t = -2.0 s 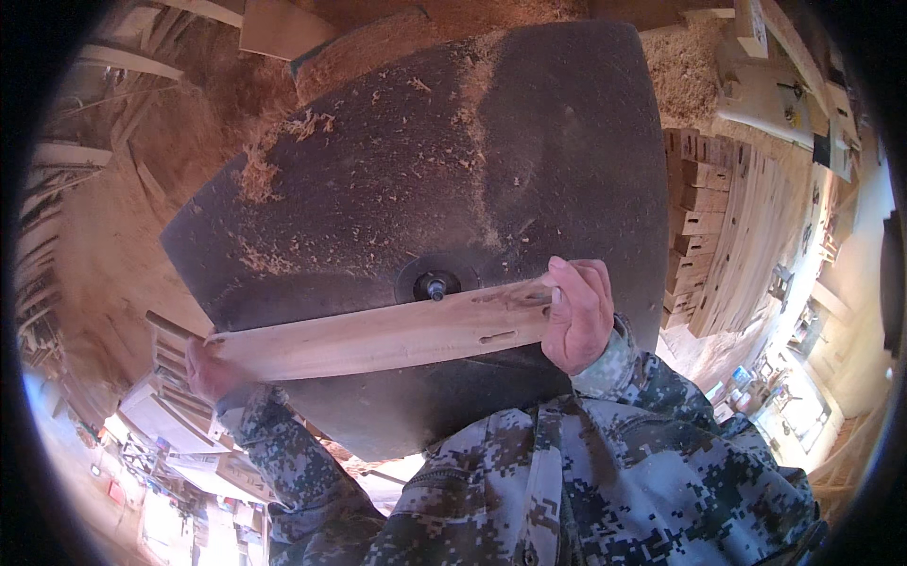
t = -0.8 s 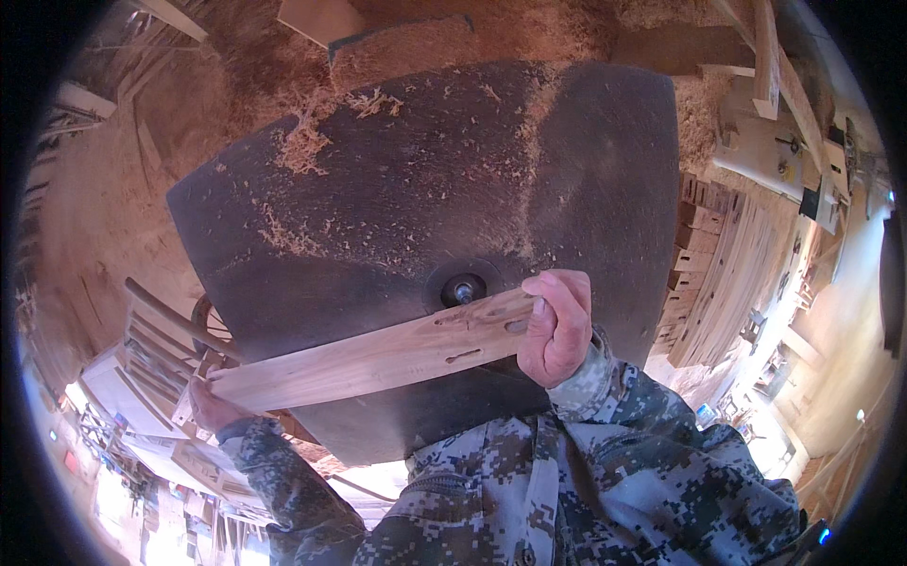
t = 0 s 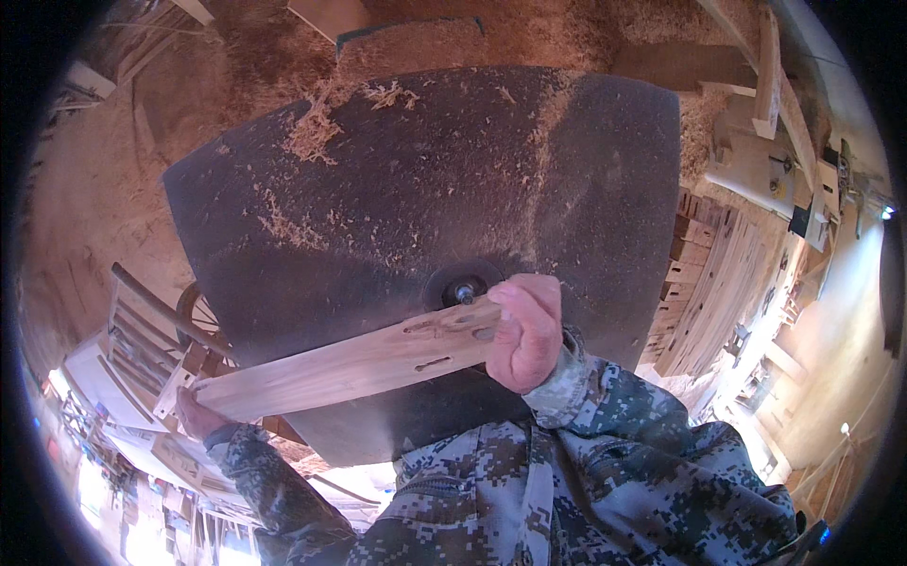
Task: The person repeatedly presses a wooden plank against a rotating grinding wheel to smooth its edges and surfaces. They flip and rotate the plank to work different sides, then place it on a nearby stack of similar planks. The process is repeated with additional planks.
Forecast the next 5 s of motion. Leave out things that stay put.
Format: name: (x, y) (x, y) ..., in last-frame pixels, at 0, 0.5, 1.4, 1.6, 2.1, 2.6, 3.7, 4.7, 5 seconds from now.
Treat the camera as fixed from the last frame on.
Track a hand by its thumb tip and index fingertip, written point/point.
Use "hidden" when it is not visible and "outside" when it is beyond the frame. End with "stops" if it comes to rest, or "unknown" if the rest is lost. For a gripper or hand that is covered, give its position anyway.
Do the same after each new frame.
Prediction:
slotted wooden plank: (343, 369) (323, 388) (538, 377) (538, 378) (467, 331) (278, 334) outside (570, 345) (575, 326)
left hand: (181, 390)/(194, 376) (183, 408)/(187, 385) (435, 331)/(407, 304) (440, 329)/(407, 300) (249, 269)/(207, 257) (173, 334)/(168, 326) unknown
right hand: (499, 316)/(497, 289) (482, 357)/(482, 327) (595, 416)/(612, 399) (590, 415)/(612, 401) (579, 367)/(617, 341) (419, 357)/(392, 313) (601, 364)/(619, 337) (601, 386)/(636, 359) (601, 368)/(617, 339)

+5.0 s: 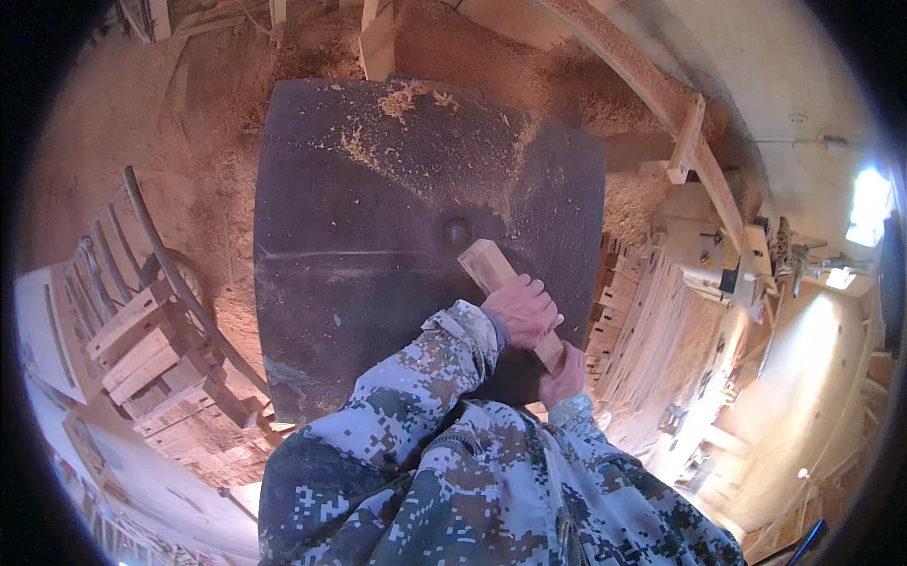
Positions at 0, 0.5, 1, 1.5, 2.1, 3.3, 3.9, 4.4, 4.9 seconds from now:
slotted wooden plank: (527, 320) (531, 303) (526, 303) (515, 320) (524, 314) (524, 323) (523, 308) (509, 326) (530, 306)
left hand: (555, 324)/(538, 317) (561, 312)/(543, 308) (556, 310)/(540, 308) (542, 316)/(527, 316) (540, 304)/(534, 297) (542, 312)/(537, 306) (537, 297)/(530, 293) (527, 315)/(522, 309) (547, 293)/(540, 286)
right hand: (548, 372)/(561, 342) (548, 366)/(561, 342) (542, 368)/(556, 344) (533, 376)/(546, 348) (533, 374)/(554, 343) (540, 381)/(557, 341) (536, 368)/(555, 334) (531, 381)/(546, 343) (545, 364)/(565, 332)

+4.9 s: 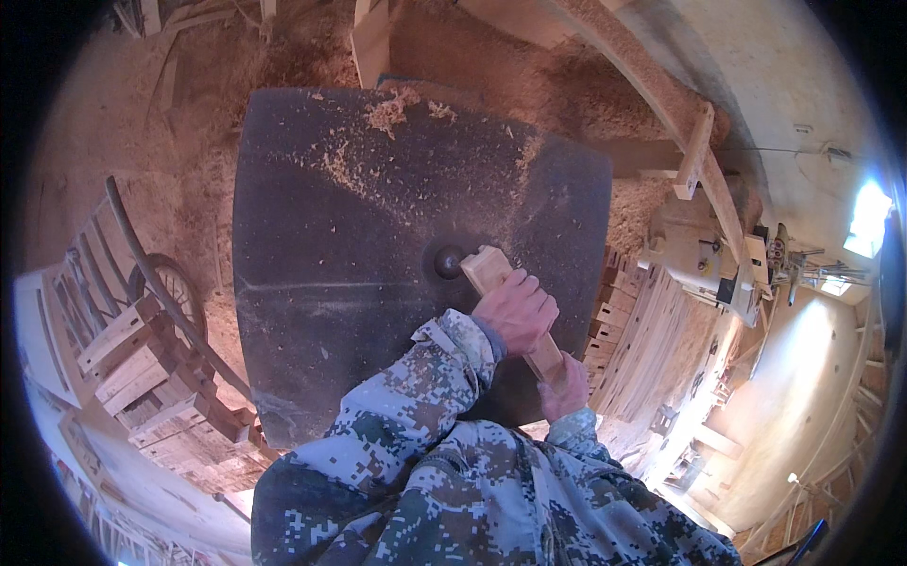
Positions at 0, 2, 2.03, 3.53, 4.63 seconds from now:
slotted wooden plank: (527, 330) (491, 384) (490, 386) (499, 380) (500, 340)
left hand: (546, 321)/(539, 314) (426, 380)/(437, 361) (414, 383)/(424, 364) (414, 289)/(389, 261) (376, 273)/(348, 243)
right hand: (540, 385)/(562, 353) (508, 410)/(520, 379) (505, 411)/(519, 380) (542, 430)/(547, 418) (571, 386)/(579, 378)

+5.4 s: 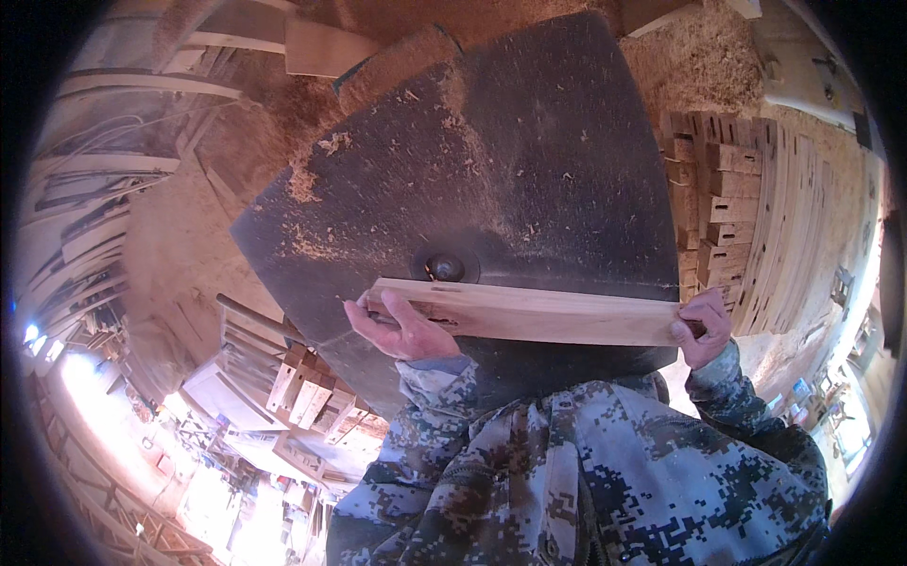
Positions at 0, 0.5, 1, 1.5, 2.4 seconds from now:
slotted wooden plank: (536, 316) (514, 308) (482, 299) (420, 312) (385, 340)
left hand: (385, 295)/(350, 300) (365, 280)/(328, 295) (309, 294)/(285, 307) (272, 326)/(262, 346) (286, 372)/(294, 388)
right hand: (674, 325)/(684, 316) (664, 318)/(675, 312) (650, 267)/(651, 241) (563, 247)/(554, 208) (481, 253)/(446, 214)

